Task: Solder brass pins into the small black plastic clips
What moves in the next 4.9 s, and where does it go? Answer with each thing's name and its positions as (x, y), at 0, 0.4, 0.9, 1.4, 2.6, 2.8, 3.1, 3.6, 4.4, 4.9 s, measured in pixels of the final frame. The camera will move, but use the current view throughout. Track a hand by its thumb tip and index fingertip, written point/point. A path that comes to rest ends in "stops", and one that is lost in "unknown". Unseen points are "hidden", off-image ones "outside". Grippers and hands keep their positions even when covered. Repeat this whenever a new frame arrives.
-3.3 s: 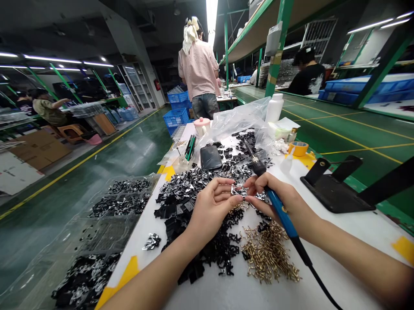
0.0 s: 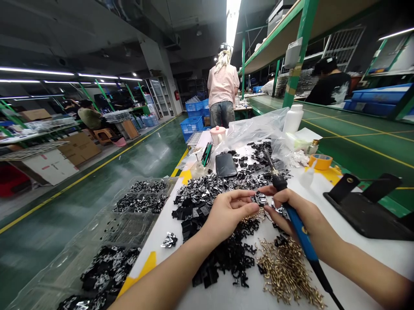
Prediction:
blue soldering iron: (289, 209) (292, 210) (285, 218) (291, 220) (287, 220) (285, 221) (283, 220) (291, 206) (298, 200) (310, 212)
small black plastic clip: (260, 199) (260, 200) (258, 204) (257, 203) (257, 202) (257, 203) (258, 206) (257, 203) (233, 190) (232, 184)
left hand: (262, 207)/(258, 195) (258, 203)/(257, 196) (259, 205)/(256, 201) (255, 203)/(256, 201) (255, 204)/(254, 200) (256, 206)/(255, 204) (255, 205)/(256, 199) (251, 208)/(263, 201) (237, 193)/(232, 182) (238, 189)/(228, 181)
right hand: (270, 210)/(278, 212) (270, 211)/(278, 213) (272, 214)/(272, 220) (272, 215)/(277, 221) (272, 215)/(274, 222) (271, 215)/(272, 224) (272, 215)/(271, 222) (268, 209)/(282, 208) (281, 194)/(272, 193) (285, 205)/(286, 218)

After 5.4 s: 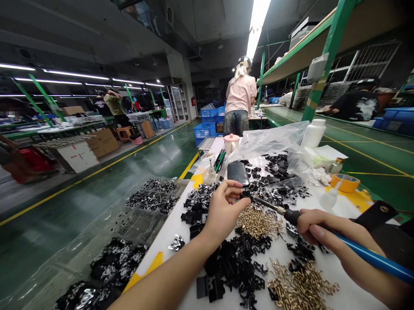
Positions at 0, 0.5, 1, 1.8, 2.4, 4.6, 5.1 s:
blue soldering iron: (333, 235) (339, 227) (339, 228) (340, 235) (343, 231) hidden (352, 212)
left hand: (250, 200)/(243, 189) (251, 202)/(243, 192) (247, 199)/(241, 190) (255, 207)/(253, 196) (257, 207)/(250, 196) unknown
right hand: (307, 226)/(307, 240) (312, 216)/(310, 232) (310, 212)/(303, 228) (312, 224)/(311, 238) (318, 218)/(312, 231) unknown

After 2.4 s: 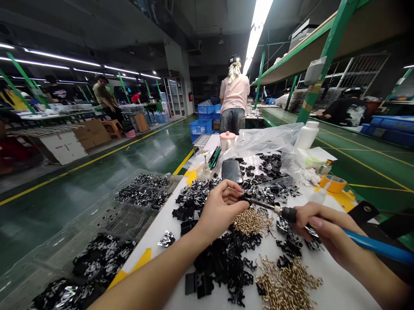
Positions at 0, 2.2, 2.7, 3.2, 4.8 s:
blue soldering iron: (330, 229) hidden (338, 211) (368, 246) hidden
small black plastic clip: (243, 198) hidden hidden hidden (226, 207)

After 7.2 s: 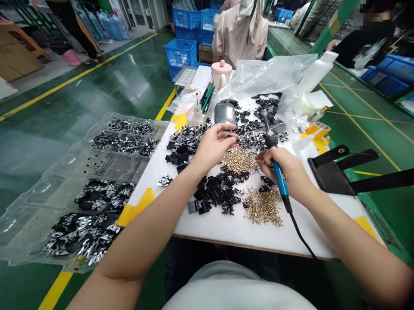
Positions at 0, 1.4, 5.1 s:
blue soldering iron: (277, 168) (280, 163) (262, 172)
small black plastic clip: (232, 133) (238, 142) hidden
left hand: (236, 139)/(238, 129) (241, 149)/(242, 143) (192, 170)/(202, 161)
right hand: (264, 164)/(270, 168) (266, 164)/(272, 167) (262, 183)/(254, 182)

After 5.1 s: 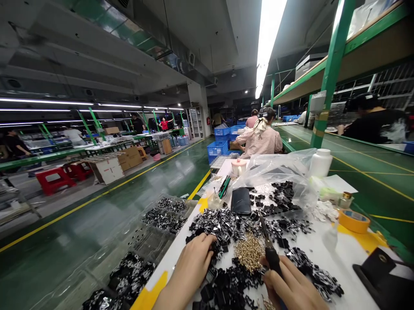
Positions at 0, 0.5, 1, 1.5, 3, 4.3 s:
blue soldering iron: (275, 271) (277, 270) (282, 269) (289, 268) (292, 274) hidden
small black plastic clip: hidden hidden (221, 220) (244, 229) (269, 251) (257, 255)
left hand: (208, 253)/(218, 245) (209, 249)/(218, 240) (217, 224)/(228, 221) (248, 236)/(250, 231) (267, 257)/(268, 246) (258, 267)/(256, 251)
right hand: (278, 289)/(267, 284) (267, 300)/(268, 286) unknown

